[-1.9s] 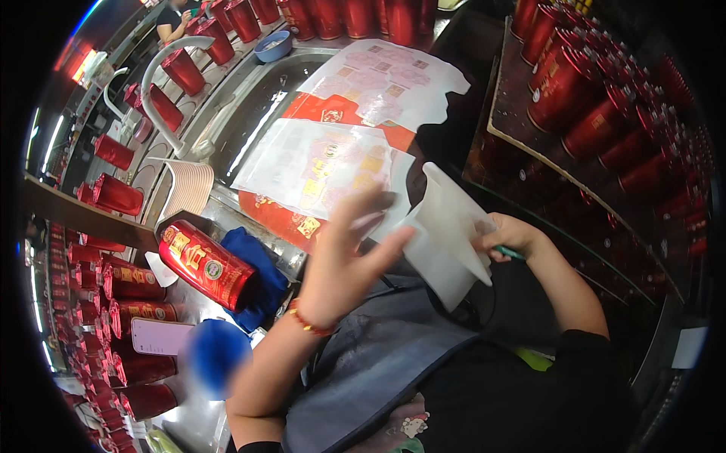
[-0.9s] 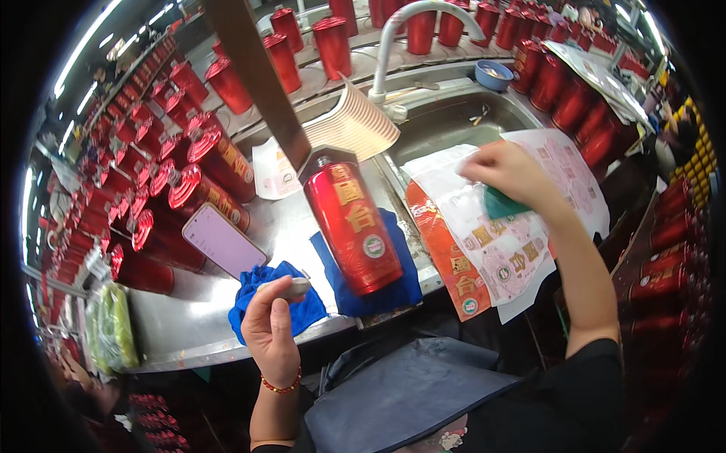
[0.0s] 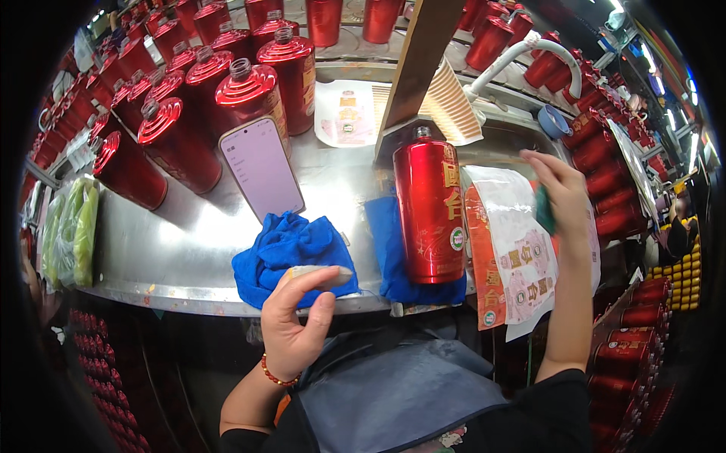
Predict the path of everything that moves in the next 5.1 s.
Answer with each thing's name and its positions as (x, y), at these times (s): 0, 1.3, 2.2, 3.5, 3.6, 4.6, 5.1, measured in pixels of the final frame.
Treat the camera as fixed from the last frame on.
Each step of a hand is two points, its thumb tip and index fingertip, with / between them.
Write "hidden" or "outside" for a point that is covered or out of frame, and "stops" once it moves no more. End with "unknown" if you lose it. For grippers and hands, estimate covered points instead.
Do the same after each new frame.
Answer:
green plastic squeegee: (544, 211) (516, 332) (505, 308) (507, 301) (505, 301) (501, 297) (499, 300)
thin gold decal strip: hidden (448, 292) (442, 277) stops
left hand: (333, 300)/(333, 273) (426, 297)/(422, 286) (409, 264)/(389, 228) (427, 276)/(396, 224) (427, 276)/(396, 224) (414, 315)/(426, 287) (431, 274)/(428, 219)
right hand: (533, 162)/(524, 155) (473, 299)/(471, 299) (462, 271)/(468, 280) (469, 266)/(472, 275) (467, 266)/(470, 274) (465, 268)/(472, 267) (464, 271)/(470, 274)

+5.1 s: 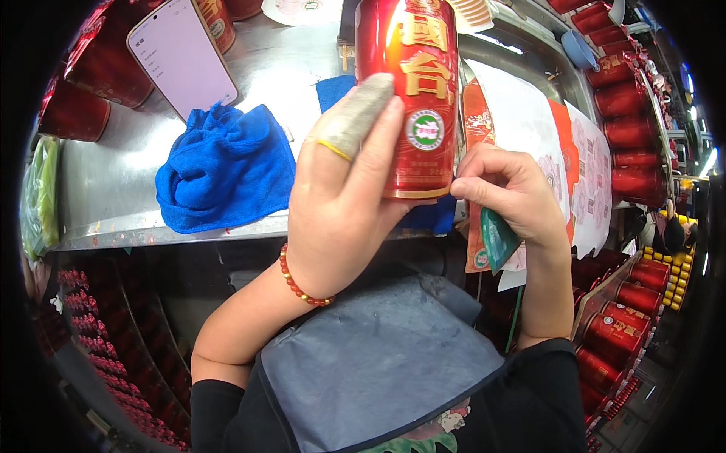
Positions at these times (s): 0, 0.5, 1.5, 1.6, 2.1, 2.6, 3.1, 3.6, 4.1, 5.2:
green plastic squeegee: (498, 238) (511, 248) (495, 243) (493, 243) (494, 243) (508, 251) (493, 246) (517, 301) hidden (541, 89)
thin gold decal strip: (423, 194) (437, 192) (432, 193) (428, 193) (445, 192) (431, 195) (424, 193) (455, 226) (544, 295) (520, 56)
left hand: (406, 187)/(400, 102) (400, 191)/(355, 96) (405, 196)/(390, 81) (402, 195)/(375, 86) (395, 236)/(393, 187) (388, 188)/(377, 100) (376, 193)/(355, 109) (368, 190)/(355, 106) (383, 200)/(416, 159) (372, 194)/(405, 151)
right hand: (454, 190)/(462, 195) (465, 197)/(472, 203) (452, 189)/(459, 195) (448, 189)/(457, 196) (442, 194)/(450, 198) (462, 198)/(468, 206) (445, 192)/(450, 198) (467, 264)/(470, 254) (653, 332)/(643, 316) (533, 66)/(545, 67)

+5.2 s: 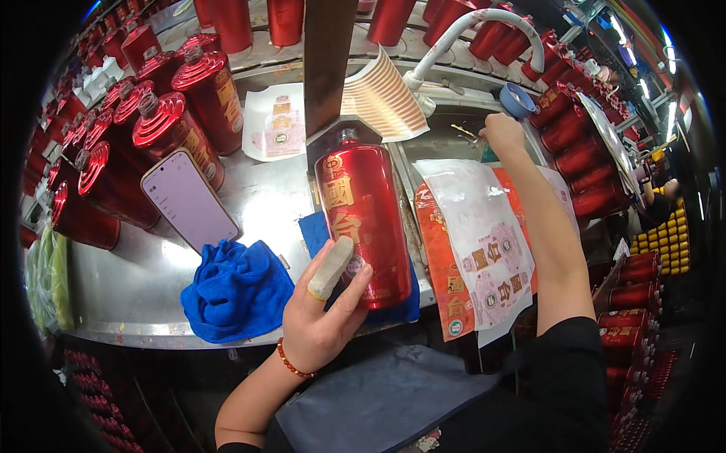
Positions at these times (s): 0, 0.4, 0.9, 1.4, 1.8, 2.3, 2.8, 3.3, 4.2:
green plastic squeegee: (490, 154) (462, 168) (435, 169) (521, 244) (541, 339) (480, 331) (487, 343) (479, 313) (471, 311)
thin gold decal strip: hidden hidden (410, 139) (456, 193) (464, 314) (416, 300) (400, 300) (391, 289) (392, 288)
left hand: (355, 299)/(372, 268) (356, 296)/(372, 266) (354, 296)/(369, 261) (359, 297)/(360, 250) (367, 299)/(375, 246) (406, 316)/(407, 287) (357, 300)/(351, 293) (355, 299)/(347, 294) (361, 296)/(349, 293)
right hand: (479, 135)/(490, 132) (427, 147)/(434, 142) (424, 136)/(423, 139) (495, 182)/(472, 179) (502, 288)/(489, 298) (416, 307)/(422, 319) (434, 318)/(436, 297) (431, 279)/(436, 285) (423, 277)/(428, 281)

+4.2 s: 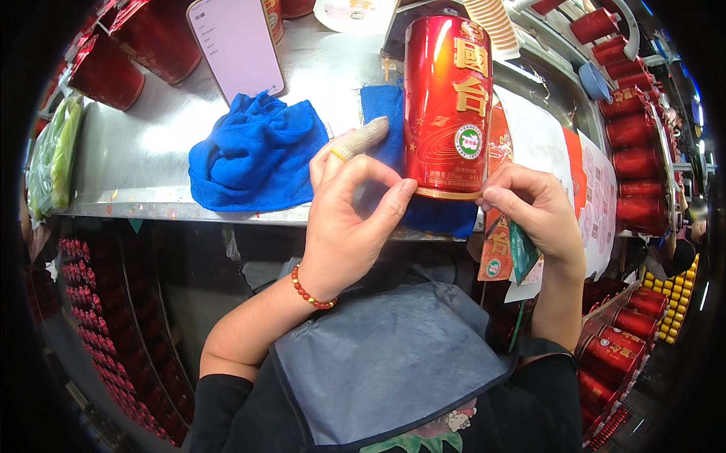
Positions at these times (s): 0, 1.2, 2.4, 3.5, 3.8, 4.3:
left hand: (411, 192)/(398, 185) (404, 241)/(419, 198) (420, 192)/(413, 110) (427, 189)/(431, 118) (410, 202)/(406, 139) (451, 220)/(483, 191)

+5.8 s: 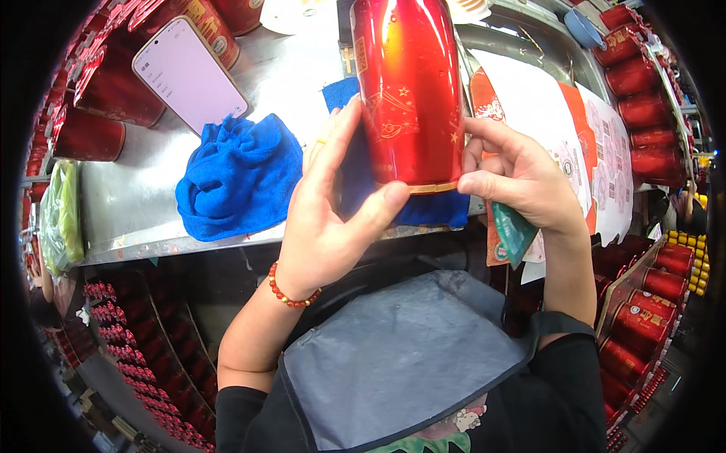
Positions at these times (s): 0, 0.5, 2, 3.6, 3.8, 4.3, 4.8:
red bottle with gold lettering: (407, 91) (404, 94) (400, 89) (402, 83) (389, 86) (385, 84) (392, 84)
green plastic squeegee: (513, 232) (505, 237) (504, 236) (486, 94) (453, 105) (449, 106) (471, 97)
left hand: (403, 195)/(355, 104) (409, 187)/(356, 104) (384, 227)/(398, 209) (378, 217)/(408, 202) (376, 221)/(411, 205) (378, 228)/(405, 205) (383, 226)/(404, 202)
right hand: (460, 180)/(449, 133) (450, 190)/(436, 129) (447, 190)/(437, 132) (432, 35)/(411, 54) (375, 44)/(406, 43) (373, 44)/(408, 31) (394, 53)/(409, 40)

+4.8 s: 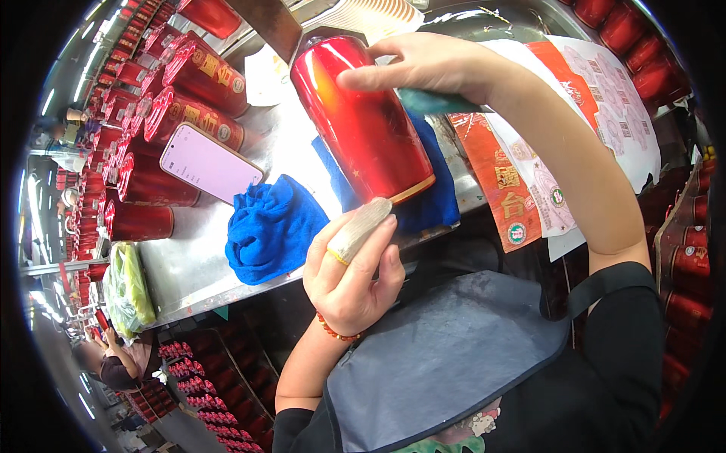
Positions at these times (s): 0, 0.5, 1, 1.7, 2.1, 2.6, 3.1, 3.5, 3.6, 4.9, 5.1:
green plastic squeegee: (433, 102) (442, 96) (435, 134) (477, 231) (478, 230) (478, 226) (490, 226) stops
thin gold decal strip: (413, 190) (414, 190) (400, 199) (387, 206) (388, 205) (394, 202) (398, 205) (393, 207) (393, 207) (405, 202) (412, 200)
left hand: (385, 241)/(390, 216) (387, 241)/(393, 218) (388, 208)/(357, 162) (389, 206)/(343, 160) (392, 205)/(343, 160) (396, 206)/(345, 159) (394, 198)/(338, 146) (394, 198)/(335, 148) (394, 198)/(336, 148) (391, 201)/(330, 148) (397, 197)/(332, 145)
right hand: (341, 100)/(368, 74) (353, 94)/(362, 85) (344, 109)/(363, 72) (407, 197)/(408, 120) (407, 197)/(409, 122) (407, 187)/(410, 122) (425, 192)/(416, 143) stops

